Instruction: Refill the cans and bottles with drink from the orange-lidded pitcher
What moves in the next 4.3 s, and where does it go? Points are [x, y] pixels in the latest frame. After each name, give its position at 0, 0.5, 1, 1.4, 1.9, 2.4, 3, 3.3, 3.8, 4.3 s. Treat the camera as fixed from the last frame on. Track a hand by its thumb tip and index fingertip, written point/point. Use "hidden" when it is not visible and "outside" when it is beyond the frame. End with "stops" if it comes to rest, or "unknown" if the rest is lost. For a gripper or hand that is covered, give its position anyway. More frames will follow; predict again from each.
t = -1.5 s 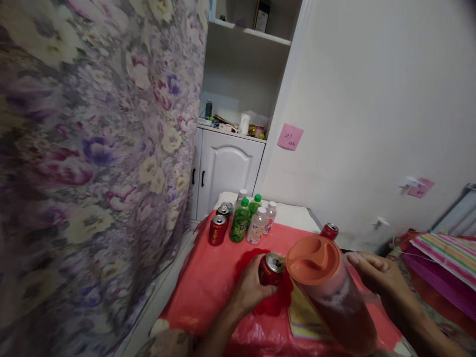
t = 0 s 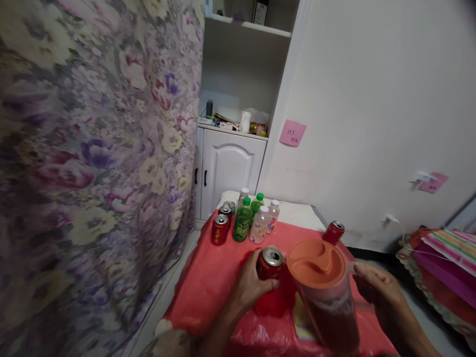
orange-lidded pitcher: [325, 292] [336, 265] [329, 258] [330, 261] [327, 263] stops
red drink can: [269, 265] [270, 264] [268, 263] [271, 265] [271, 266] [271, 267] [274, 267] [272, 269] [275, 272] [294, 292]
left hand: [276, 284]/[272, 253] [279, 280]/[272, 250] [277, 276]/[268, 250] [279, 281]/[270, 252] [277, 282]/[270, 253] [278, 281]/[270, 253] [283, 285]/[275, 254] [282, 288]/[275, 253] [288, 294]/[277, 255] [265, 259]/[267, 255]
right hand: [354, 264]/[369, 288] [377, 260]/[375, 279] [363, 258]/[365, 277] [362, 263]/[361, 281] [364, 273]/[355, 272] [374, 279]/[370, 274] [288, 304]/[293, 273] [272, 292]/[278, 260] [270, 290]/[278, 259] [291, 320]/[296, 277]

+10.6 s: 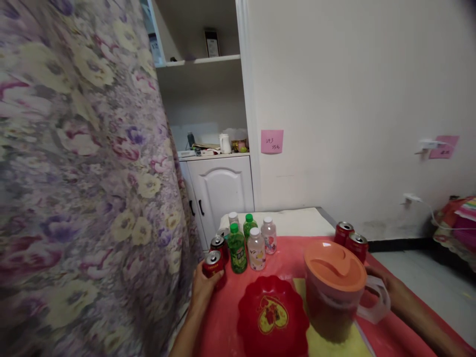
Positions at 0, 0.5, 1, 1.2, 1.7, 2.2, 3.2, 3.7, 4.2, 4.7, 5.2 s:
orange-lidded pitcher: [334, 292] [334, 292] [334, 292] [334, 292] [334, 292] [334, 292] hidden hidden [341, 316] [323, 347] [322, 343]
red drink can: [214, 270] [233, 283] [261, 310] [270, 313] [273, 329] [262, 317] [264, 308] [265, 308] [265, 310] [265, 314] [266, 316]
left hand: [222, 269]/[210, 259] [244, 288]/[229, 267] [269, 319]/[252, 293] [271, 329]/[257, 295] outside/[271, 301] [270, 344]/[262, 295] [270, 331]/[257, 290] [273, 333]/[260, 290] [276, 334]/[262, 290] [274, 347]/[263, 291] [273, 353]/[264, 293]
right hand: [364, 280]/[360, 272] [433, 302]/[432, 290] unknown

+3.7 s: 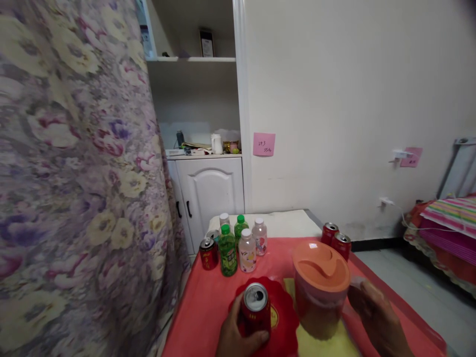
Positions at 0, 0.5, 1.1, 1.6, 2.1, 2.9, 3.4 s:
orange-lidded pitcher: hidden [331, 310] [320, 334] [320, 330] [321, 330] [321, 329] [324, 325]
red drink can: [256, 311] [257, 312] [257, 316] [257, 319] stops
left hand: [265, 336]/[250, 293] [267, 336]/[253, 292] [266, 350]/[254, 293] [264, 356]/[256, 295] stops

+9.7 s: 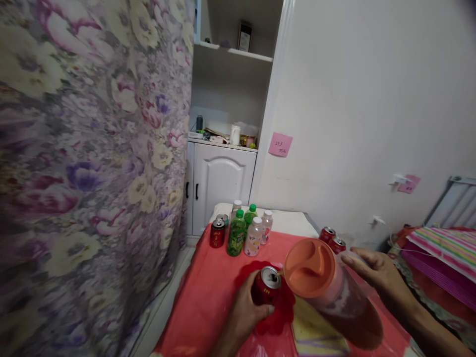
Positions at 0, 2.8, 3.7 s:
orange-lidded pitcher: [330, 293] [318, 295] [315, 270]
right hand: [341, 256]/[359, 273] [338, 264]/[352, 284] [350, 261]/[348, 277]

